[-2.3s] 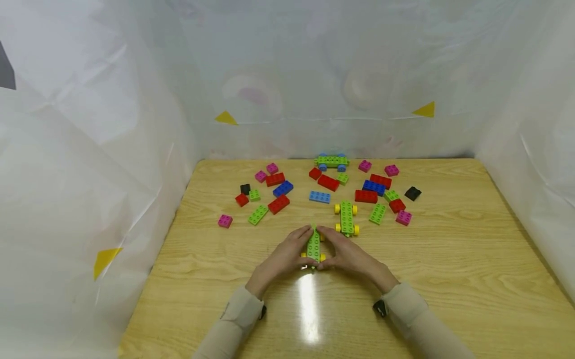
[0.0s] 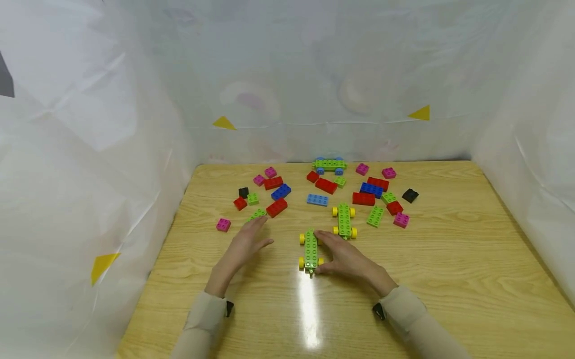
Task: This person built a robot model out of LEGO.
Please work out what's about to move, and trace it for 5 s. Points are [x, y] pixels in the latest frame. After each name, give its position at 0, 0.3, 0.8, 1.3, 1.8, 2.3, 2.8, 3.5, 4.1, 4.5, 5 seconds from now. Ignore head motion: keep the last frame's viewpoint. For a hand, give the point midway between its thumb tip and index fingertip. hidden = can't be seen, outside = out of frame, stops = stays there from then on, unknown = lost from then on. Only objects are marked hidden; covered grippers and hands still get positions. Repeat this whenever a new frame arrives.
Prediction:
small pink square LEGO brick: [223, 225] [223, 225] [223, 225] [223, 225] [225, 228] [228, 229] [238, 229] [280, 231] [306, 243] [310, 242] [311, 241]
left hand: [272, 228] [261, 222] [245, 218] [231, 222] [229, 227] [232, 230] [244, 231] [284, 233] [311, 243] [315, 243] [316, 243]

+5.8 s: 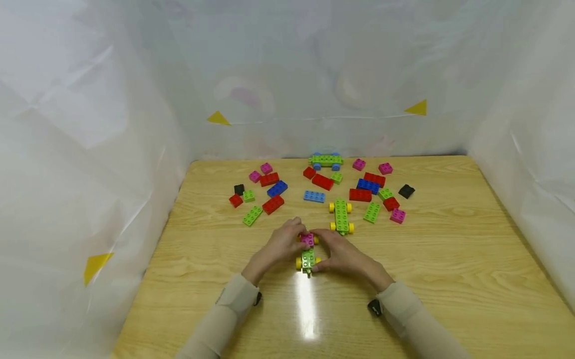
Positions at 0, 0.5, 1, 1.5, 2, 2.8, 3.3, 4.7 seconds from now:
left hand: [311, 243] [311, 243] [311, 243] [311, 241] [312, 240] [274, 220] [255, 214] [257, 221]

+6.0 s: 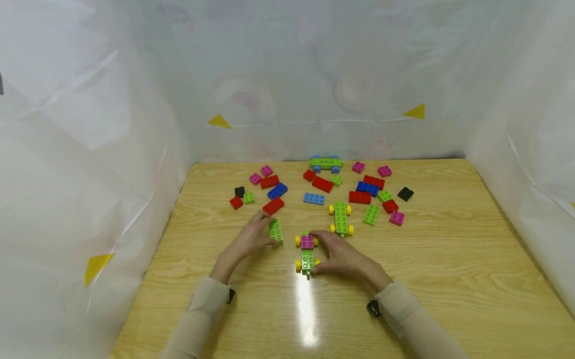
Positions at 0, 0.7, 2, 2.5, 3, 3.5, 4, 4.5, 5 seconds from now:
flat green rectangular LEGO plate: [275, 230] [293, 237] [307, 246] stops
left hand: [280, 231] [297, 239] [311, 248] stops

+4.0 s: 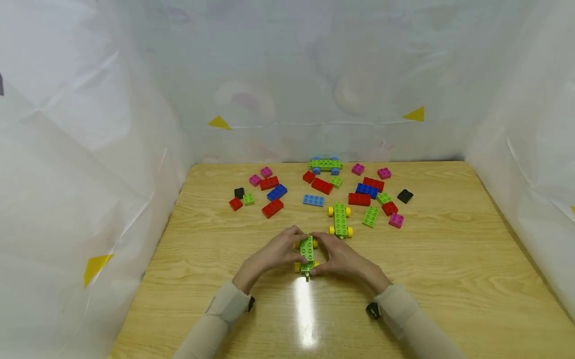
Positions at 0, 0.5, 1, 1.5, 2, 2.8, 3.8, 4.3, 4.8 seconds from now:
left hand: [311, 250] [312, 250] [312, 249] [312, 249] [312, 249] [303, 238] [239, 204] stops

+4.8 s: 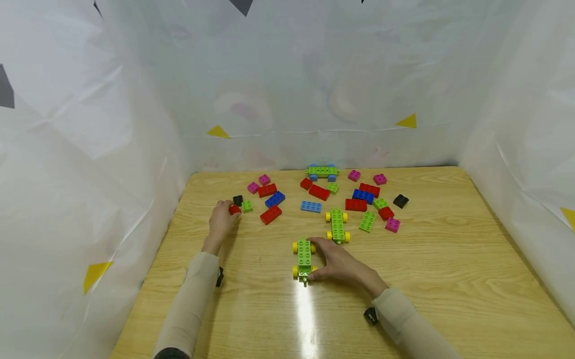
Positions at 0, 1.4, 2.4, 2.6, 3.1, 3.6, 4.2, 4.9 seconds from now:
small red square LEGO brick: [234, 209] [236, 213] [254, 211] [258, 211] [272, 215] [286, 225] [299, 238] [302, 242]
left hand: [239, 209] [241, 214] [260, 210] [266, 212] [278, 215] [292, 225] [306, 239] [308, 243]

